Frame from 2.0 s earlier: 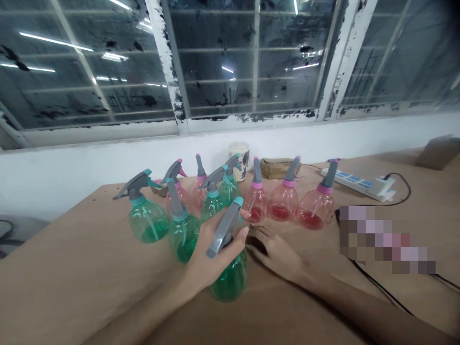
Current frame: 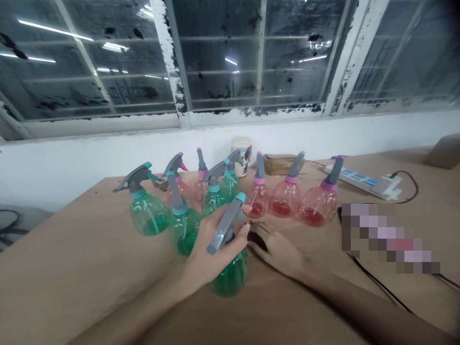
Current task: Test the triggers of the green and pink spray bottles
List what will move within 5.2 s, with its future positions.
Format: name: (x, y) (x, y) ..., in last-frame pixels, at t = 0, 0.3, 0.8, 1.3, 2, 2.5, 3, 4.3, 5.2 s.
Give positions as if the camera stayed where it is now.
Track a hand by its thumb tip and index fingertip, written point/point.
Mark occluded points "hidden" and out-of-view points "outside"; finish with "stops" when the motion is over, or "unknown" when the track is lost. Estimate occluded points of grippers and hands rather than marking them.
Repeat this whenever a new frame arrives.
green spray bottle: (229, 265) (228, 264) (229, 264) (225, 266) (228, 262) (228, 262) (226, 263) hidden (156, 239)
left hand: (246, 227)/(244, 228) (245, 228)/(246, 223) (247, 227)/(246, 221) (246, 225)/(242, 227) (245, 225)/(246, 209) (246, 226)/(246, 216) (245, 223)/(245, 217) unknown

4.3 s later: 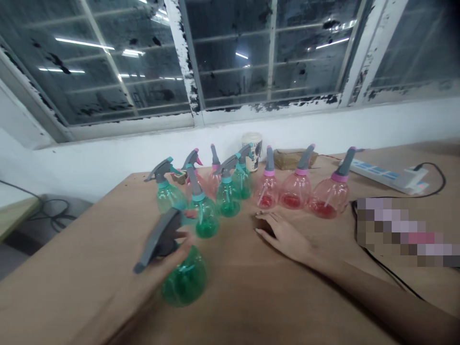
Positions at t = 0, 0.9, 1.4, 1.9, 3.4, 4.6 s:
green spray bottle: (170, 196) (170, 196) (122, 234) (58, 285) (243, 254) (243, 247)

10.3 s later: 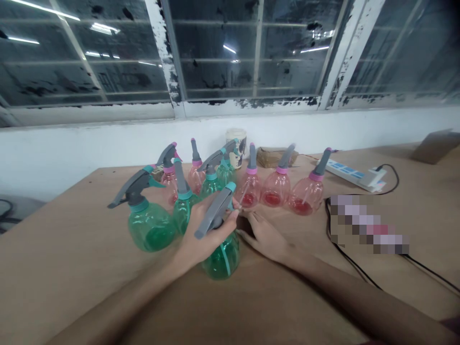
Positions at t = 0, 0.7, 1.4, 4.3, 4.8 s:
green spray bottle: (220, 250) (221, 249) (221, 248) (135, 197) (135, 197)
left hand: (236, 213)/(236, 210) (239, 214)/(240, 201) (238, 215)/(240, 202) (129, 181)/(105, 165) (109, 238)/(94, 229)
right hand: (241, 231)/(240, 217) (241, 231)/(240, 217) (241, 231)/(239, 215) (245, 221)/(242, 213) (245, 181)/(255, 164)

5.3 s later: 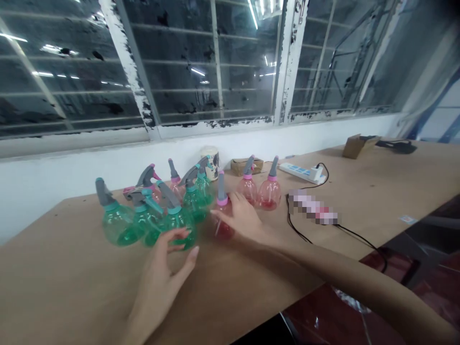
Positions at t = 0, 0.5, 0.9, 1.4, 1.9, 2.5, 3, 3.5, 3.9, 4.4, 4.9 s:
pink spray bottle: (224, 217) (215, 251) (213, 251) (213, 247) (213, 247) (212, 246) stops
left hand: (193, 250)/(184, 233) (225, 220)/(219, 200) (218, 220)/(223, 212) (217, 224)/(225, 208) (222, 219)/(225, 212) (225, 219)/(223, 221) (222, 216)/(223, 206) (221, 217)/(223, 206) (221, 216)/(222, 209) (223, 218)/(220, 220) unknown
right hand: (214, 211)/(225, 204) (205, 255)/(210, 241) (223, 276)/(220, 232) (227, 221)/(227, 221) (229, 224)/(224, 217) (228, 225)/(225, 218) (229, 225)/(226, 214) stops

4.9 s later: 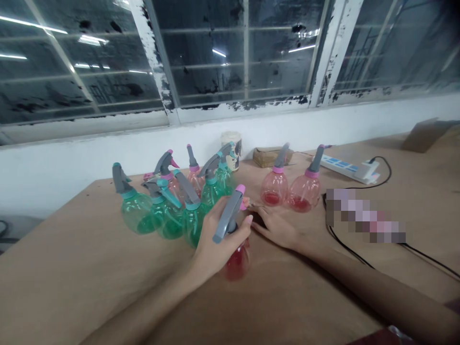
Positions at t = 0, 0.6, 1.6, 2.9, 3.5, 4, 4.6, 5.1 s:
pink spray bottle: (235, 255) (235, 251) (233, 248) (233, 249) (233, 248) stops

